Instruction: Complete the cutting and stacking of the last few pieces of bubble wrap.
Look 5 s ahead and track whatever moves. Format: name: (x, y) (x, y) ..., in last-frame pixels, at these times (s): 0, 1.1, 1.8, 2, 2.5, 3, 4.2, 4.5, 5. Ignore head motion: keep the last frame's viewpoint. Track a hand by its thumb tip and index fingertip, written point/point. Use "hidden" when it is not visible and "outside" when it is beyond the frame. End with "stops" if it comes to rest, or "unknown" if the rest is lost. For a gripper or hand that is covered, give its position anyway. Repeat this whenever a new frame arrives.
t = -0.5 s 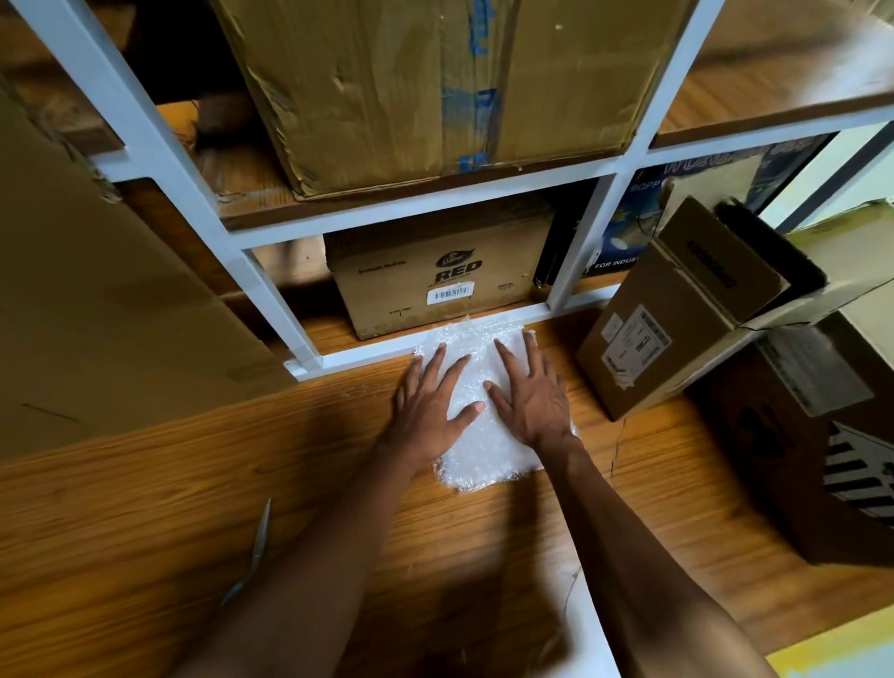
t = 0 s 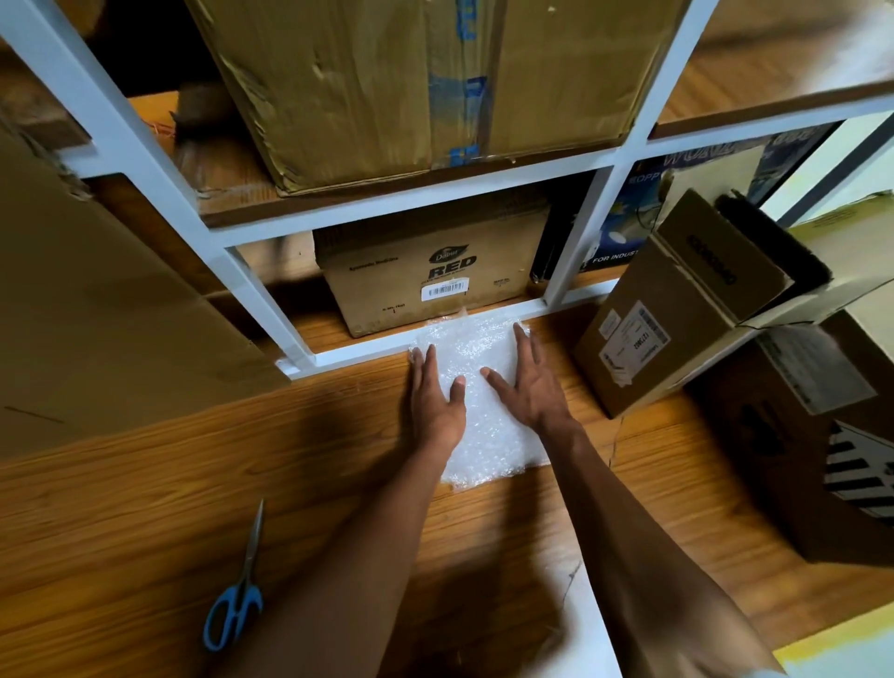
left hand: (459, 376)/(429, 344) (451, 411)/(409, 379) (490, 442)/(471, 393) (479, 389)/(459, 345) (480, 374)/(450, 327) (482, 376)/(445, 334) (479, 382)/(439, 338) (469, 373)/(428, 330) (485, 405)/(439, 349)
right hand: (482, 368)/(520, 325) (545, 396)/(566, 369) (511, 424)/(527, 382) (490, 381)/(510, 336) (477, 349)/(488, 327) (477, 353)/(487, 323) (472, 364)/(475, 333) (487, 342)/(491, 310) (507, 358)/(518, 324)

